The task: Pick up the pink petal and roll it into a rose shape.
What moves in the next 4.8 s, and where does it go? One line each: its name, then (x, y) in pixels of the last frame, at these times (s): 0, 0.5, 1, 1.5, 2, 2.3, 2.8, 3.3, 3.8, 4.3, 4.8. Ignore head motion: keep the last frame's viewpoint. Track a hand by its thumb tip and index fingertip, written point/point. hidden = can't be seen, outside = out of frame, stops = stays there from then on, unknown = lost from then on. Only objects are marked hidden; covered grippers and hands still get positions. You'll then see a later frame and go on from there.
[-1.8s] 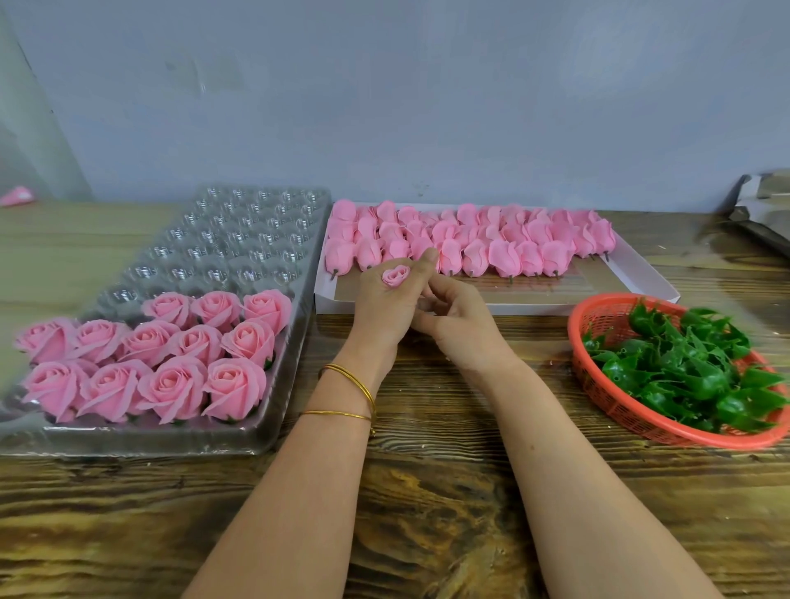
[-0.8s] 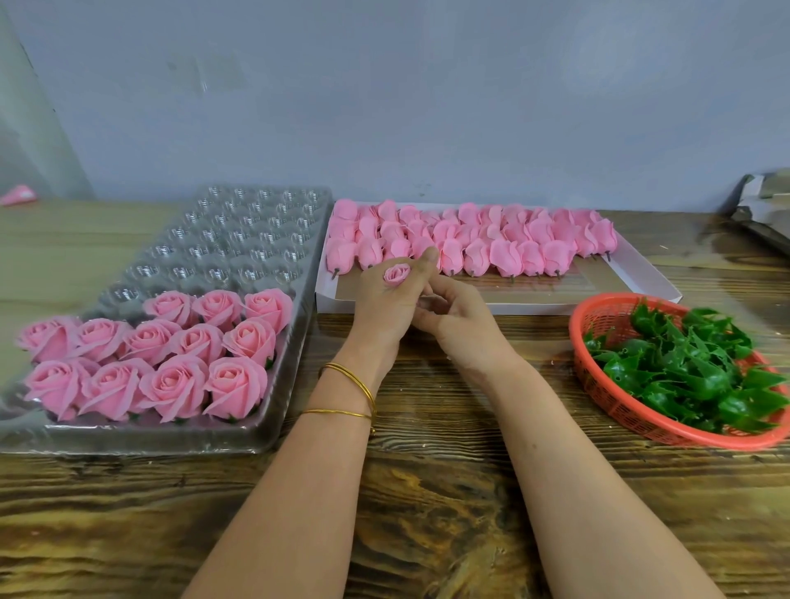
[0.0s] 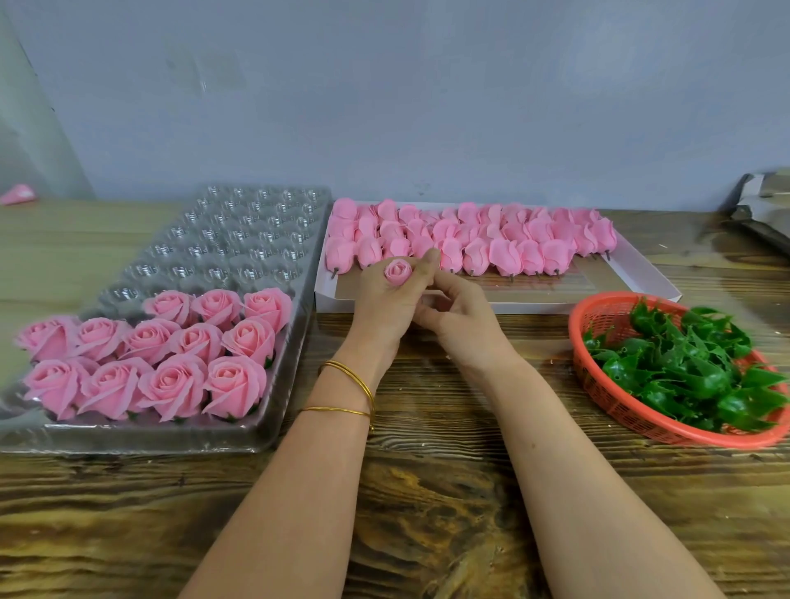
pink rosebud: (397, 272) (398, 269) (401, 269) (416, 282) (414, 286) (414, 286) (400, 270) stops
left hand: (441, 250)/(443, 272) (429, 243)/(437, 281) (439, 251)/(444, 269) (443, 264)/(454, 281) (445, 265)/(448, 282) (444, 264)/(453, 281) (422, 247)/(423, 280) (432, 247)/(432, 277) (429, 244)/(431, 288) (429, 246)/(435, 276) (418, 238)/(430, 282)
right hand: (407, 306)/(397, 274) (401, 318)/(402, 281) (409, 306)/(402, 280) (423, 266)/(421, 271) (417, 268)/(418, 277) (420, 267)/(417, 282) (416, 320)/(411, 288) (404, 311)/(400, 287) (399, 317)/(396, 276) (403, 309)/(400, 284) (402, 316)/(399, 284)

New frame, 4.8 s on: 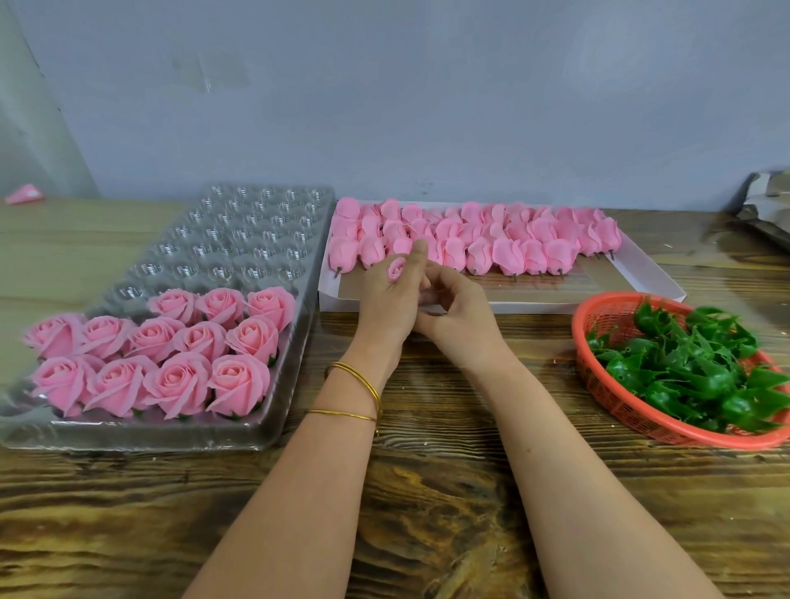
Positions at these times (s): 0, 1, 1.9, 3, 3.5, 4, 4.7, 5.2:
pink rosebud: (397, 269) (400, 270) (401, 271) (415, 283) (416, 288) (411, 288) (403, 274) (404, 275)
left hand: (421, 237)/(433, 282) (429, 240)/(432, 288) (431, 242)/(436, 288) (443, 264)/(453, 286) (456, 268)/(459, 287) (447, 262)/(442, 298) (436, 247)/(442, 280) (447, 251)/(449, 284)
right hand: (405, 315)/(402, 283) (404, 314)/(405, 284) (406, 310)/(409, 280) (421, 269)/(425, 275) (411, 280)/(419, 274) (411, 281)/(418, 274) (411, 314)/(411, 283) (409, 310)/(399, 273)

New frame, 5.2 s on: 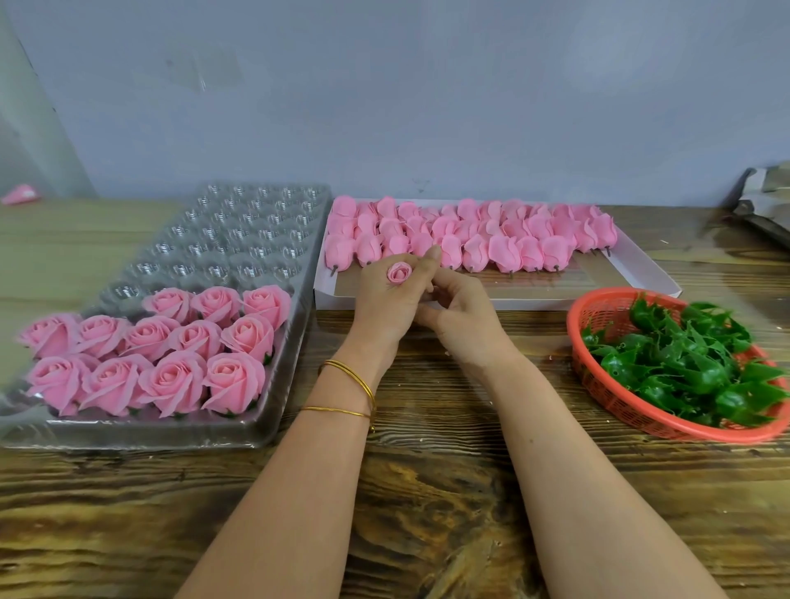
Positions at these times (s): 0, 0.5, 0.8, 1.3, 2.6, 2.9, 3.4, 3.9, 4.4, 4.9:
left hand: (442, 248)/(443, 281) (425, 234)/(442, 275) (435, 244)/(438, 287) (428, 240)/(429, 285) (435, 240)/(441, 278) (448, 248)/(451, 270) (431, 238)/(442, 281) (439, 242)/(442, 276) (443, 258)/(454, 291) (452, 255)/(467, 275)
right hand: (405, 307)/(394, 270) (402, 310)/(410, 282) (406, 305)/(399, 275) (398, 306)/(391, 277) (406, 309)/(401, 280) (408, 310)/(397, 272) (405, 309)/(406, 277) (401, 305)/(396, 276) (405, 274)/(416, 266) (409, 275)/(417, 266)

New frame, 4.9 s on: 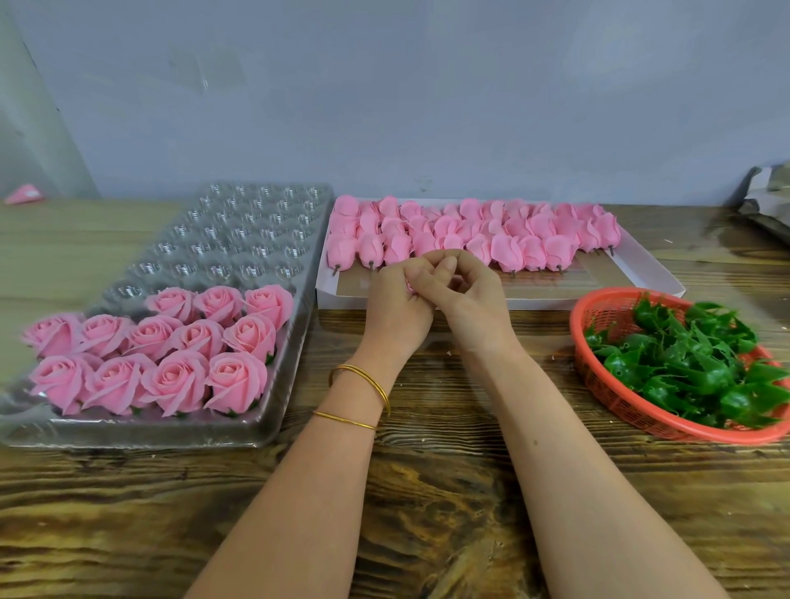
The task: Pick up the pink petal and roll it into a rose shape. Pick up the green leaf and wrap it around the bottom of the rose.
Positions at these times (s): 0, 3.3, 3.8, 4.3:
left hand: (455, 255)/(470, 275) (436, 254)/(422, 297) stops

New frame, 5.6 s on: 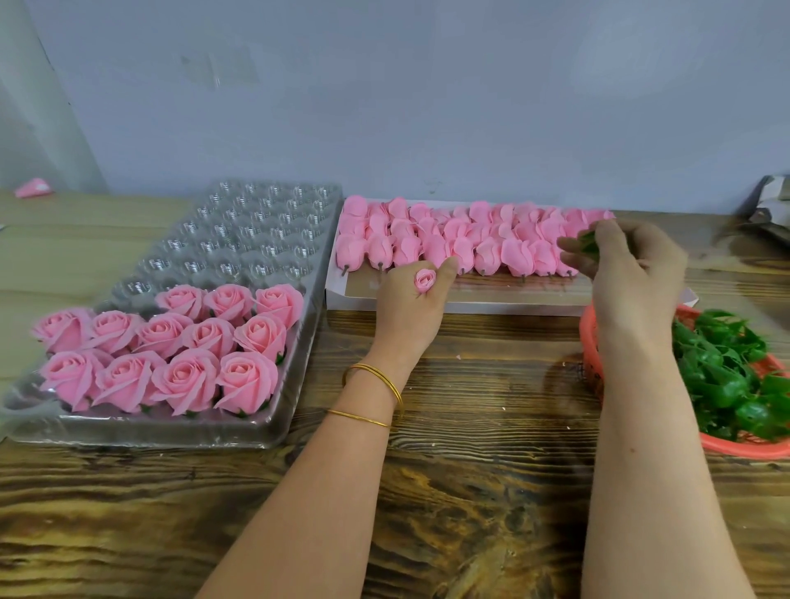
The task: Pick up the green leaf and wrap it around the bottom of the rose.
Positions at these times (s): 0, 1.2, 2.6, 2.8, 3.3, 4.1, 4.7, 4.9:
pink rosebud: (425, 280) (403, 277) (417, 283) (418, 283) stops
green leaf calyx: (589, 242) (438, 302) (429, 299) (429, 300) (434, 298) (434, 303) (439, 298) (438, 297)
left hand: (450, 257)/(434, 301) (397, 235)/(412, 268) (419, 237)/(439, 283) (420, 236)/(441, 284) (426, 237)/(446, 286) stops
right hand: (611, 228)/(584, 234) (445, 312)/(432, 286) (427, 314)/(425, 290) (426, 319)/(427, 289) (425, 316)/(427, 293) (425, 323)/(429, 295) (432, 314)/(433, 293) (430, 316)/(432, 295)

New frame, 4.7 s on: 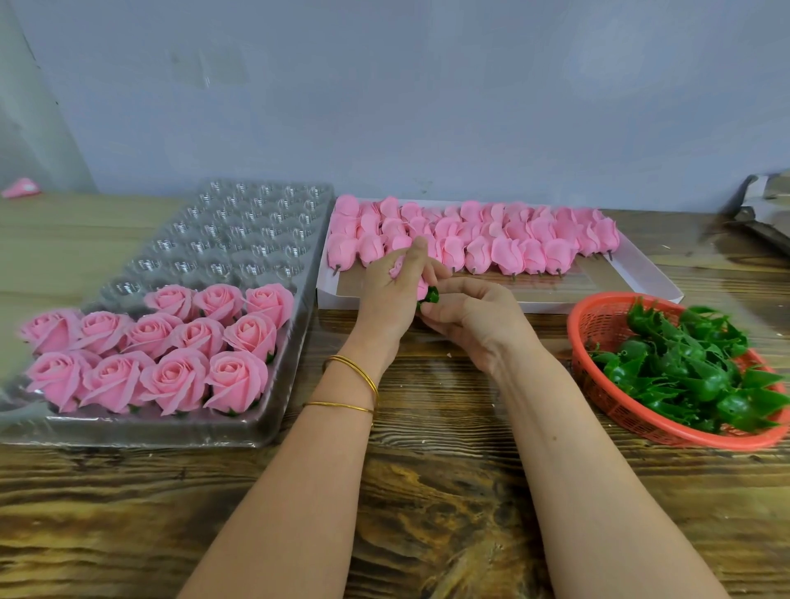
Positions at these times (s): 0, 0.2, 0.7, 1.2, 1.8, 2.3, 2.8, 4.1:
green leaf calyx: (430, 296) (428, 296) (429, 298) (426, 300) (430, 297) (428, 297) (424, 298) (413, 299)
right hand: (422, 313)/(424, 291) (420, 314)/(422, 293) (415, 315)/(421, 294) (421, 313)/(426, 297) (420, 312)/(431, 290) (415, 313)/(419, 292) (425, 297)/(419, 287) (422, 283)/(415, 281)

